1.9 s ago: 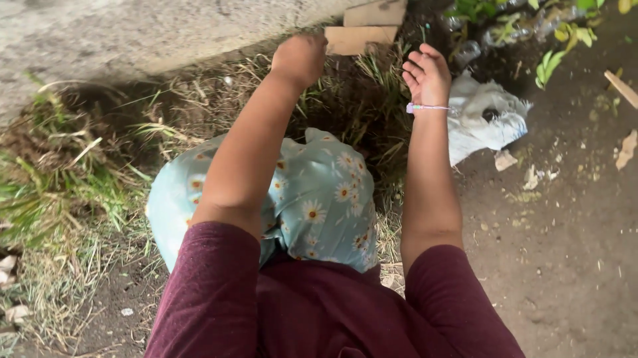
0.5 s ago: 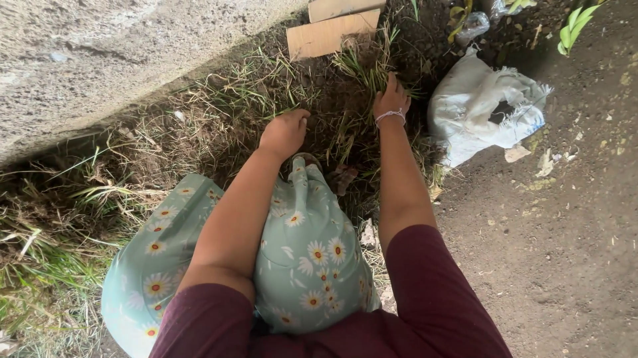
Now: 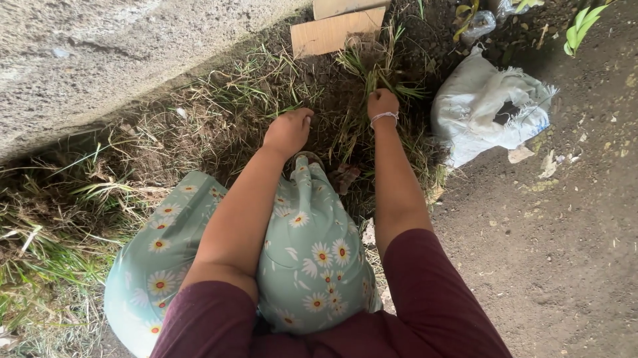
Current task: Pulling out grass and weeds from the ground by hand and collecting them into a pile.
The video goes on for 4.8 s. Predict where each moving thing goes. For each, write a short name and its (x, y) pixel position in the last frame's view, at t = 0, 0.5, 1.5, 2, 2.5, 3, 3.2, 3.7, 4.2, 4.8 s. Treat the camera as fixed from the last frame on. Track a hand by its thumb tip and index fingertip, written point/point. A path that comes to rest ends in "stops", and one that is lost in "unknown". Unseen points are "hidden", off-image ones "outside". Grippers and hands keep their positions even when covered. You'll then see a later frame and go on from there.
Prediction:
large grass bunch with soil-covered roots: (369, 74) (359, 75) (299, 88) (305, 85) (309, 90) (313, 89) (314, 88) (313, 90) (314, 91) (300, 87)
left hand: (305, 119)/(310, 114) (308, 120)/(313, 114) (316, 107)/(306, 108) (302, 107)/(295, 99) (309, 112)/(297, 104) (309, 113)/(298, 104) (309, 113)/(299, 104) (308, 113)/(298, 105) (308, 112)/(299, 104) (300, 110)/(290, 103)
right hand: (371, 92)/(374, 92) (354, 99)/(355, 98) (305, 137)/(302, 133) (334, 130)/(331, 126) (379, 100)/(379, 94) (359, 105)/(371, 90) (355, 111)/(364, 103) (342, 124)/(366, 116) (349, 126)/(366, 113) (336, 113)/(343, 98)

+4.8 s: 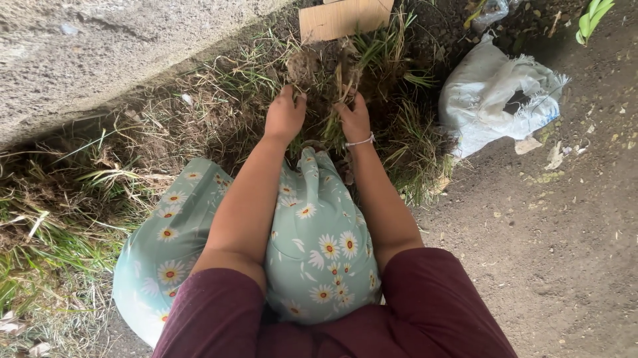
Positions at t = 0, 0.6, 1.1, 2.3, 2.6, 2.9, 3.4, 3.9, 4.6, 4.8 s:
large grass bunch with soil-covered roots: (301, 74) (312, 73) (315, 73) (319, 75) (318, 76) (320, 76) (324, 81) (311, 79) (297, 74) (296, 74)
left hand: (301, 97)/(291, 90) (306, 87)/(305, 95) (308, 97)/(290, 82) (320, 103)/(305, 88) (326, 108)/(303, 89) (321, 114)/(305, 87) (324, 111)/(305, 93) (318, 111)/(297, 89) (307, 105)/(280, 85) (304, 105)/(279, 84)
right hand: (338, 101)/(345, 85) (319, 105)/(324, 82) (325, 107)/(324, 93) (330, 98)/(326, 96) (328, 97)/(323, 93) (348, 87)/(346, 85) (342, 82)/(339, 82) (341, 73)/(327, 81) (333, 104)/(319, 83) (335, 102)/(325, 89)

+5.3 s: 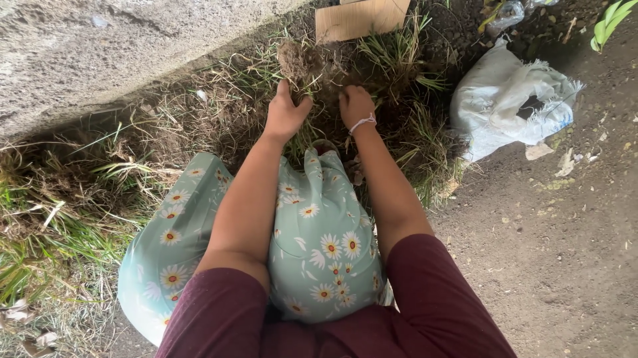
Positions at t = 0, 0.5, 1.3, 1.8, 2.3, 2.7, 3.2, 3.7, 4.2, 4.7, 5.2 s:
left hand: (308, 99)/(287, 83) (318, 102)/(292, 84) (317, 107)/(292, 84) (309, 106)/(282, 82) (308, 107)/(281, 83) (310, 108)/(283, 83) (309, 109)/(283, 84) (314, 108)/(287, 83) (314, 108)/(290, 83) (313, 112)/(292, 84) (307, 111)/(287, 82)
right hand: (342, 94)/(345, 94) (333, 92)/(332, 93) (317, 102)/(318, 92) (355, 94)/(356, 77) (362, 92)/(360, 89) (349, 111)/(355, 95) (352, 111)/(357, 104) (340, 100)/(344, 97) (320, 105)/(318, 98) (327, 93)/(313, 95) (348, 100)/(345, 83)

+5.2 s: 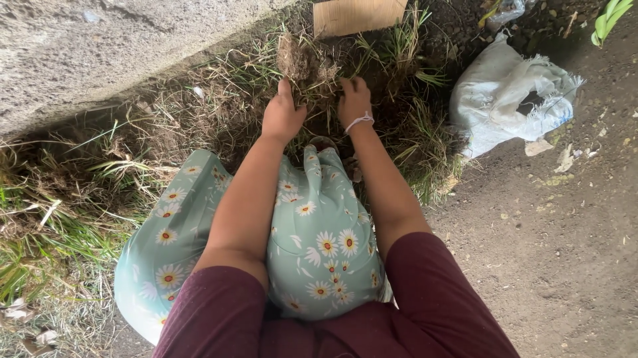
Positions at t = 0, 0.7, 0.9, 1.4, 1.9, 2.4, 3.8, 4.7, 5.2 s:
large grass bunch with soil-covered roots: (302, 68) (302, 64) (302, 64) (302, 65) (302, 65) (309, 68) (200, 108) outside outside
left hand: (304, 106)/(284, 78) (306, 105)/(285, 77) (306, 103)/(284, 75) (305, 105)/(285, 76) (304, 102)/(284, 75) (308, 101)/(284, 74) (220, 133)/(188, 90) (17, 238)/outside (37, 217)/outside
right hand: (345, 96)/(342, 78) (344, 97)/(342, 92) (342, 91)/(341, 82) (320, 96)/(332, 78) (321, 108)/(329, 98) (331, 96)/(331, 88) (232, 115)/(229, 108) (108, 216)/(101, 184) (124, 184)/(117, 158)

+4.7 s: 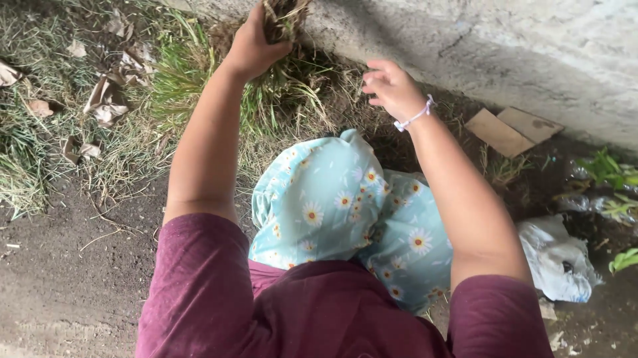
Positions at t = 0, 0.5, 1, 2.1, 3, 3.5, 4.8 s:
large grass bunch with soil-covered roots: (279, 28) (244, 30) (248, 31) (245, 28) (245, 28) (245, 28) hidden
left hand: (289, 48)/(276, 22) (252, 54)/(233, 31) (266, 62)/(241, 33) (279, 51)/(274, 24) (421, 81)/(426, 80) (474, 136)/(469, 130) (451, 148)/(450, 147)
right hand: (367, 78)/(367, 64) (372, 75)/(372, 63) (372, 71)/(372, 60) (420, 56)/(416, 53) (519, 112)/(516, 104) (482, 161)/(479, 157) (479, 175)/(480, 172)

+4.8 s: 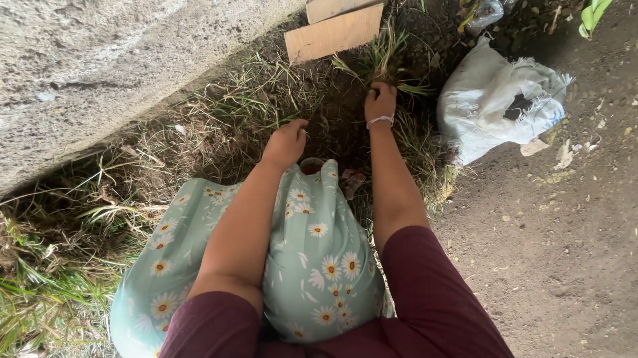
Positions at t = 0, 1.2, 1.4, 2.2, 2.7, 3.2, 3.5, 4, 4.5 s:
small grass bunch with roots: (379, 62) (364, 78) (367, 71) (319, 98) (312, 99) (291, 90) (290, 90) (285, 88) (315, 94)
left hand: (301, 132)/(305, 122) (304, 126)/(297, 118) (301, 124)/(296, 116) (303, 116)/(292, 104) (307, 124)/(291, 105) (297, 106)/(278, 96) (296, 104)/(276, 97) (295, 103)/(287, 103) (317, 114)/(297, 103)
right hand: (374, 90)/(373, 85) (341, 101)/(339, 91) (353, 107)/(347, 85) (318, 103)/(317, 102) (312, 111)/(311, 112) (317, 119)/(317, 99) (300, 128)/(301, 107) (315, 109)/(311, 109) (316, 114)/(315, 115)

